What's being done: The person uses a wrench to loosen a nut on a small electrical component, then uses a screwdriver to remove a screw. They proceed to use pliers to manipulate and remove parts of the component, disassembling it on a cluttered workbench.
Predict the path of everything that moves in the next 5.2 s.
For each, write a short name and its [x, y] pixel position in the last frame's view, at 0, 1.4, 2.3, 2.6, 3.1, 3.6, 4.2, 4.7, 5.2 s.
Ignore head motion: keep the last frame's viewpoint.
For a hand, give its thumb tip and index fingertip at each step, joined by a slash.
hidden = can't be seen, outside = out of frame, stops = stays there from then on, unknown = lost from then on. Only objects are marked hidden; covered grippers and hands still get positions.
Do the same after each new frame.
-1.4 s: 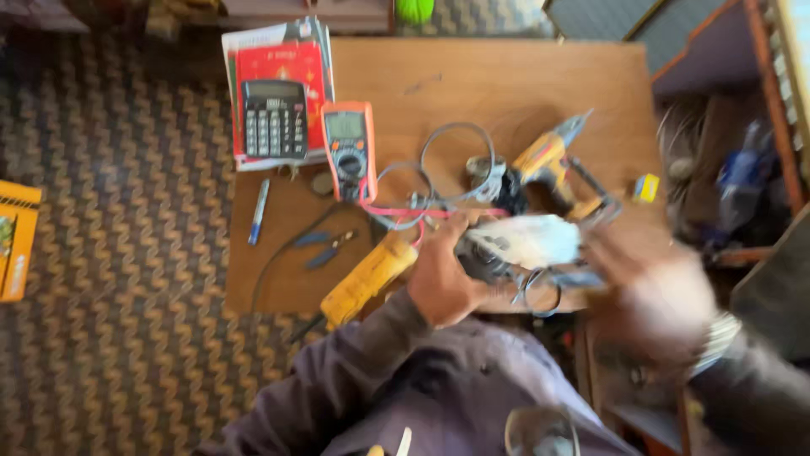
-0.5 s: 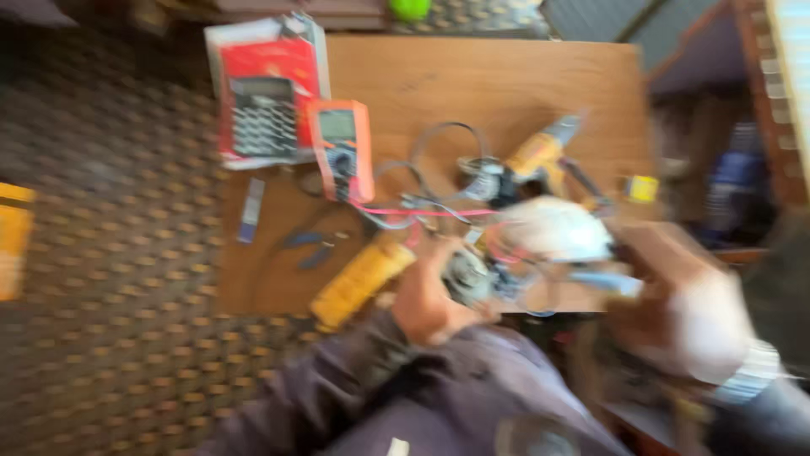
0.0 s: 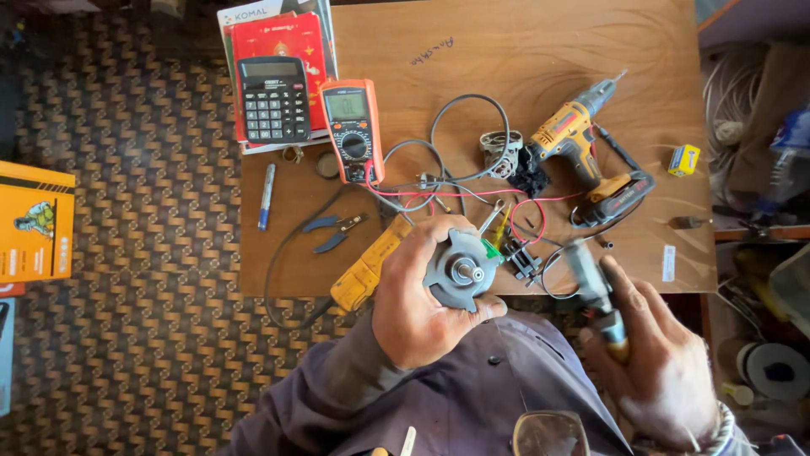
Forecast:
motor armature with gray metal flange: [461, 270] [462, 345] [449, 189] [431, 182] [476, 237] [476, 250] [484, 199] [477, 166] [484, 201]
pliers with yellow and black handles: [597, 298] [539, 345] [495, 260] [492, 259] [558, 242] [557, 255] [542, 231] [511, 205] [530, 228]
left hand: [501, 308]/[469, 232] [435, 401]/[506, 338] [479, 193]/[486, 171] [466, 186]/[474, 159] [498, 302]/[505, 214] [492, 313]/[513, 220] [510, 216]/[492, 147] [487, 174]/[483, 127] [491, 221]/[489, 181]
right hand: [587, 338]/[615, 265] [566, 330]/[558, 280] [478, 260]/[465, 271] [480, 278]/[473, 274] [568, 282]/[595, 193] [581, 283]/[597, 195] [537, 266]/[576, 198] [503, 262]/[519, 213] [530, 275]/[542, 217]

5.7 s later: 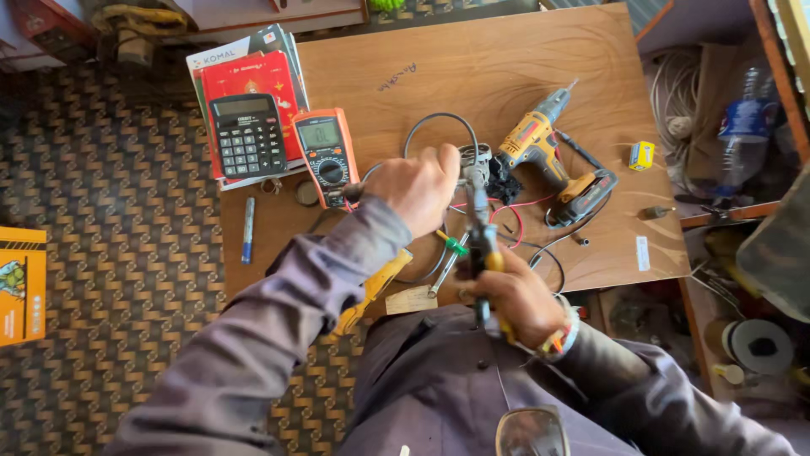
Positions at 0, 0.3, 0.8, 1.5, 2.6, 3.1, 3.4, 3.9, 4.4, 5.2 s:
motor armature with gray metal flange: [424, 187] [443, 196] [467, 254] [470, 288] [438, 341] [411, 192] [430, 383] [409, 153] [427, 197] [442, 245]
pliers with yellow and black handles: [481, 234] [528, 227] [527, 256] [527, 286] [519, 296] [460, 226] [499, 328] [450, 209] [473, 220] [501, 249]
left hand: [442, 185]/[437, 163] [448, 214]/[428, 175] [473, 311]/[484, 248] [482, 335]/[488, 271] [449, 372]/[472, 318] [425, 191]/[424, 173] [388, 425]/[446, 409] [443, 133]/[443, 116] [446, 218]/[431, 173] [454, 289]/[473, 235]
right hand: [475, 282]/[466, 268] [511, 286]/[507, 232] [525, 292]/[537, 206] [533, 310]/[526, 242] [539, 274]/[525, 229] [458, 283]/[463, 271] [507, 284]/[498, 275] [433, 244]/[433, 226] [482, 277]/[489, 207] [517, 283]/[515, 214]

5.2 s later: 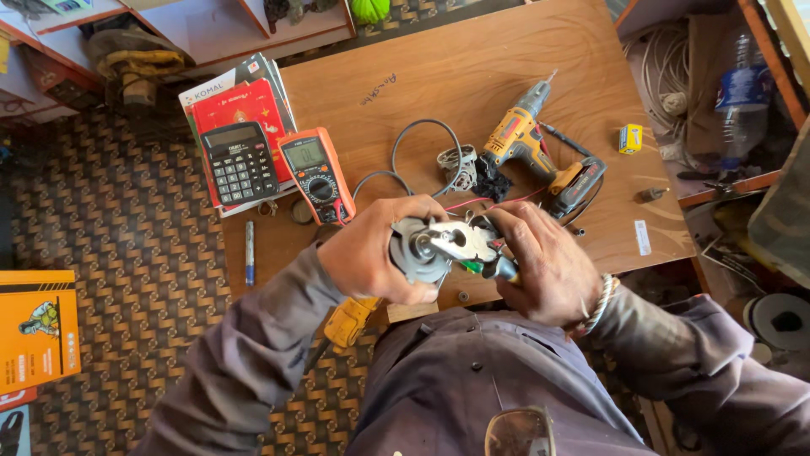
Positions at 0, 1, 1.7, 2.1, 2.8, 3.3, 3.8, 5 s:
motor armature with gray metal flange: [419, 250] [425, 231] [412, 371] [382, 163] [378, 163] [399, 200] [425, 238] [429, 364]
pliers with yellow and black handles: [481, 247] [483, 234] [475, 325] [427, 208] [442, 192] [458, 218] [479, 233] [490, 327]
left hand: [434, 292]/[448, 236] [428, 261]/[441, 213] [387, 418]/[427, 381] [409, 143]/[405, 125] [400, 160]/[395, 117] [420, 222]/[398, 186] [447, 277]/[453, 243] [412, 399]/[448, 355]
right hand: [502, 279]/[490, 212] [486, 260]/[479, 197] [506, 278]/[486, 263] [409, 254]/[410, 230] [437, 234]/[444, 177] [470, 272]/[447, 222] [496, 277]/[483, 194] [526, 300]/[497, 264]

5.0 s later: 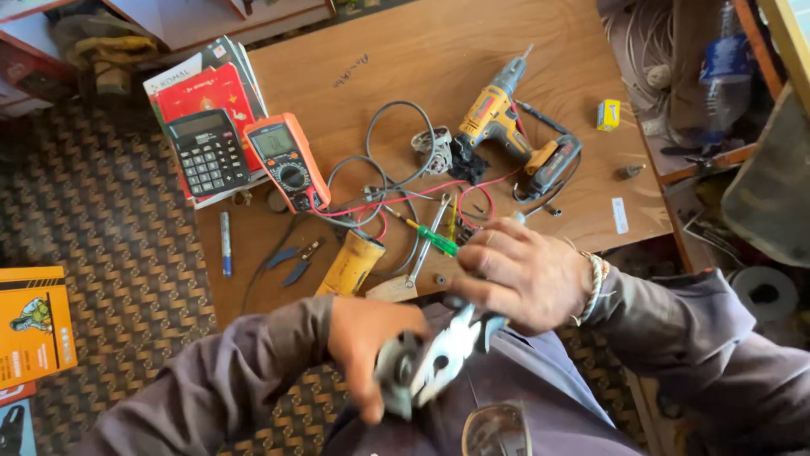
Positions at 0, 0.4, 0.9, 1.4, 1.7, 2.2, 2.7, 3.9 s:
motor armature with gray metal flange: [399, 372] [374, 174] [341, 258] [204, 278] [195, 369] [208, 351] [234, 351] [453, 330]
pliers with yellow and black handles: [466, 329] [428, 204] [405, 253] [319, 283] [273, 259] [281, 252] stops
silver wrench: [428, 241] [428, 241] [428, 241] [428, 241] [428, 241] [428, 241] [450, 235] [518, 280]
left hand: [379, 410]/[419, 361] [392, 147]/[388, 129] [349, 288]/[345, 253] [237, 282]/[202, 266] [223, 386]/[208, 358] [235, 367]/[220, 338] [258, 373]/[247, 339] [480, 384]/[474, 313]
right hand: [501, 302]/[467, 268] [409, 252]/[408, 252] [404, 287]/[383, 235] [326, 327]/[322, 276] [268, 287]/[270, 246] [416, 263]/[430, 260] [433, 266]/[459, 251] [513, 300]/[485, 272]

